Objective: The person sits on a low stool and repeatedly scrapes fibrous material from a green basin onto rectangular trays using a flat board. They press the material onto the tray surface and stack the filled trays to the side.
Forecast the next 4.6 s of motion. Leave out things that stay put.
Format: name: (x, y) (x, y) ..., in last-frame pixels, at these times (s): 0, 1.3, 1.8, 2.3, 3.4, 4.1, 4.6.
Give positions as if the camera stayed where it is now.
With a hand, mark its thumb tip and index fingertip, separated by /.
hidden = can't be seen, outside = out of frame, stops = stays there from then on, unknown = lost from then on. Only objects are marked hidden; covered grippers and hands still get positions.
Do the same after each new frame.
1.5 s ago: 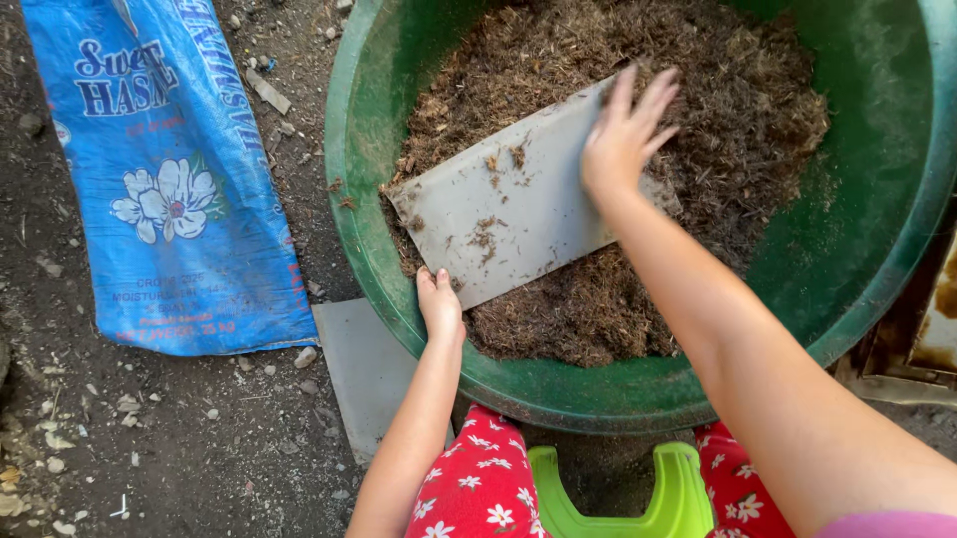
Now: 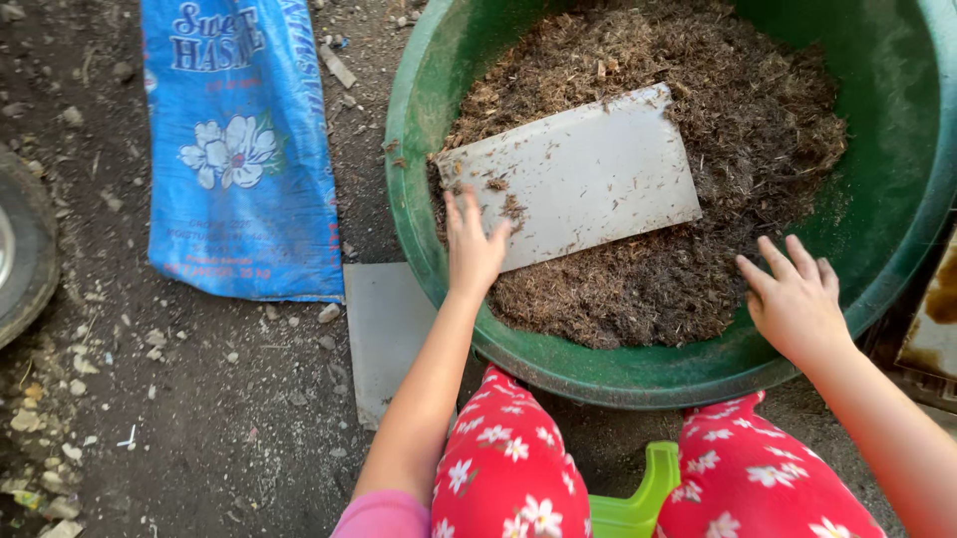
plain grey rectangular tray: (568, 179) (339, 162) (301, 325) (389, 345) (384, 322) stops
brown fibrous material: (665, 172) (665, 172) (665, 172) (665, 172) (626, 173) (598, 171) (580, 84)
left hand: (503, 223)/(466, 189) (253, 251)/(241, 245) (277, 411)/(268, 408) (371, 407)/(379, 405) (520, 230)/(512, 254) (515, 199)/(542, 205) (502, 70)/(497, 95)
right hand: (753, 294)/(744, 261) (738, 255)/(734, 242) (742, 252)/(736, 237) (852, 304)/(842, 286) (646, 221)/(643, 226) (595, 157)/(596, 175) (626, 63)/(645, 46)

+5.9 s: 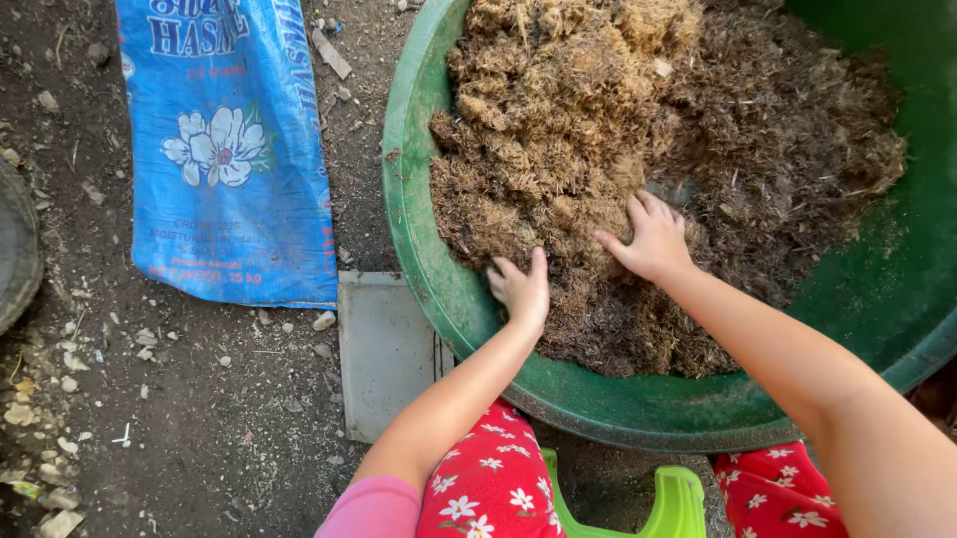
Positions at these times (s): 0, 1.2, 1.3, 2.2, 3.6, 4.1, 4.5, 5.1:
grease-stained grey rectangular tray: outside outside outside outside outside outside (812, 264) (590, 226)
brown fibrous material: (613, 172) (605, 135) (610, 136) (613, 161) (623, 189) (638, 168) stops
left hand: (542, 250)/(495, 258) (566, 170)/(546, 106) (548, 201)/(553, 139) (522, 218)/(583, 183) (623, 264)/(651, 263) (634, 182)/(638, 97) (470, 211)/(470, 186) (472, 257)/(479, 249)
right hand: (596, 235)/(630, 197) (568, 91)/(624, 7) (576, 142)/(612, 66) outside (932, 432)/(909, 425) outside unknown

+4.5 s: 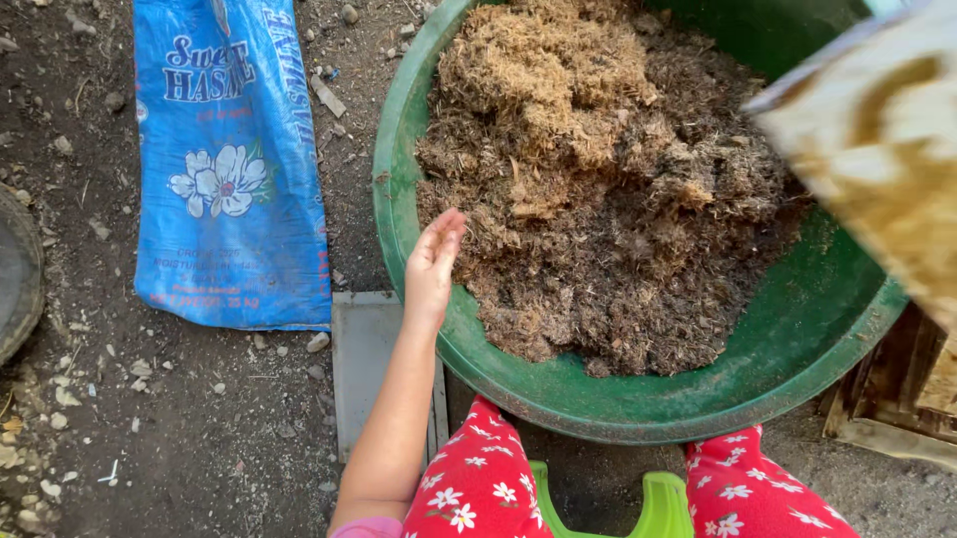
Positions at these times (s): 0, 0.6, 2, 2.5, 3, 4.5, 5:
grease-stained grey rectangular tray: (767, 268) (564, 244) (577, 253) (581, 251) (575, 248) stops
brown fibrous material: (601, 187) (601, 187) (601, 187) (618, 141) (623, 146) (619, 148) (683, 262)
left hand: (453, 231)/(453, 209) (459, 279)/(466, 271) (494, 311)/(494, 284) (487, 315)/(485, 288) (487, 312)/(488, 288) (456, 306)/(452, 286) (469, 302)/(459, 283)

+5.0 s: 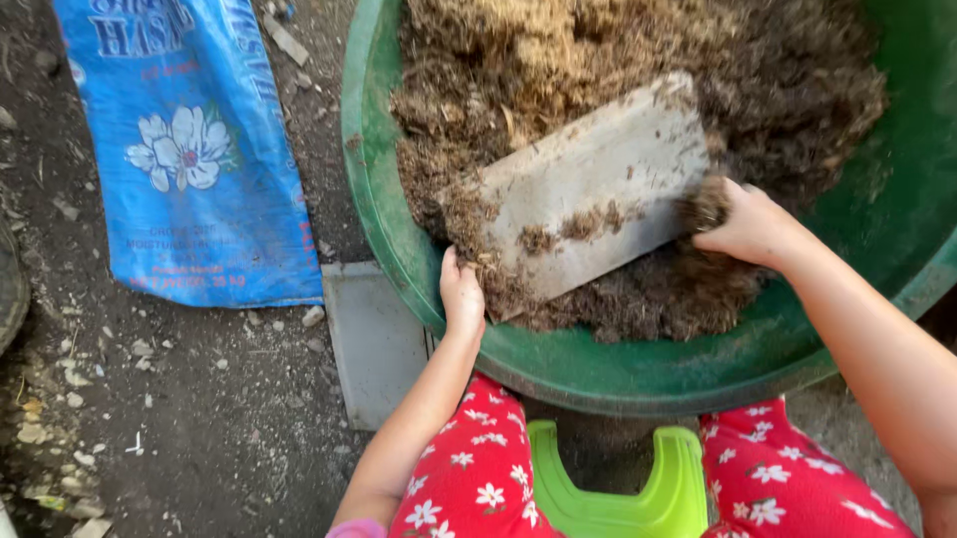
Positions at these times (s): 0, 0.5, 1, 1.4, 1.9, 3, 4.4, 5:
grease-stained grey rectangular tray: (576, 197) (594, 192) (591, 190) (585, 190) (593, 191) (570, 193) (561, 187) (603, 230)
brown fibrous material: (700, 206) (554, 174) (559, 279) (571, 194) (581, 309) (650, 49) (718, 190) (569, 254)
left hand: (467, 262)/(455, 241) (482, 266)/(470, 240) (487, 271)/(487, 238) (490, 267)/(493, 257) (481, 266)/(485, 254) (491, 262)/(485, 237) (471, 254)/(453, 225) (504, 275)/(507, 254)
right hand: (690, 237)/(707, 180) (513, 187)/(532, 130) (564, 278)/(527, 269) (546, 218)/(562, 167) (583, 303)/(545, 298) (688, 149)/(703, 105) (713, 218)/(742, 179) (559, 278)/(536, 247)

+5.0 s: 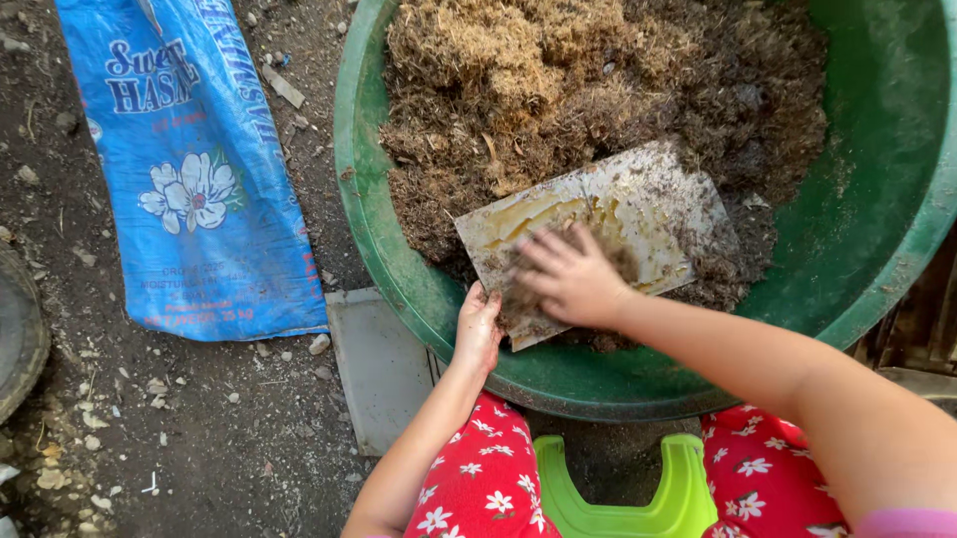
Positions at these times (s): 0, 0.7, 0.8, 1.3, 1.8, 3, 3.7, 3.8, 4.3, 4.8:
grease-stained grey rectangular tray: (592, 242) (584, 250) (579, 251) (572, 247) (548, 235) (545, 213) (556, 214) (566, 210) (587, 209) (602, 210)
brown fibrous material: (553, 266) (578, 148) (613, 126) (611, 116) (611, 116) (693, 152) (659, 127) (601, 147) (584, 110) (584, 110)
left hand: (500, 292)/(502, 272) (507, 297)/(503, 274) (508, 298)/(501, 275) (494, 293)/(494, 275) (449, 291)/(447, 281) (481, 283)/(474, 265) (475, 281)/(466, 269) (462, 280)/(466, 274) (454, 280)/(487, 268) (440, 279)/(469, 270)
right hand: (552, 291)/(527, 263) (537, 210)/(531, 165) (601, 171)/(606, 126) (538, 266)/(542, 217) (701, 183)/(715, 109) (659, 181)/(667, 148) (627, 140)/(645, 95) (585, 175)/(593, 129) (550, 301)/(510, 298) (486, 236)/(450, 232)

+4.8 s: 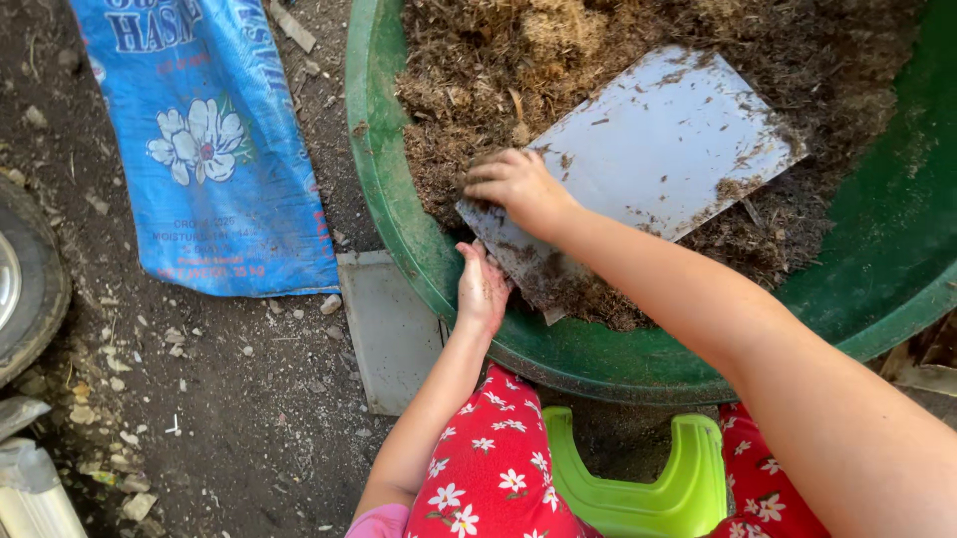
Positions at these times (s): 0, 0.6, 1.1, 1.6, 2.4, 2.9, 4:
grease-stained grey rectangular tray: (634, 176) (619, 176) (614, 171) (611, 168) (599, 172) (610, 171) (626, 158)
brown fibrous material: (628, 52) (628, 52) (767, 212) (687, 215) (709, 172) (636, 54) (494, 135)
left hand: (457, 243)/(486, 234) (483, 245)/(497, 234) (484, 246)/(486, 235) (515, 253)/(517, 249) (500, 253)/(509, 247) (531, 264)/(509, 235) (535, 252)/(520, 220)
right hand: (507, 200)/(469, 194) (670, 289)/(650, 291) (718, 281)/(750, 187) (688, 263)/(709, 210) (667, 205)/(696, 146) (626, 112)/(618, 54) (502, 165)/(469, 125)

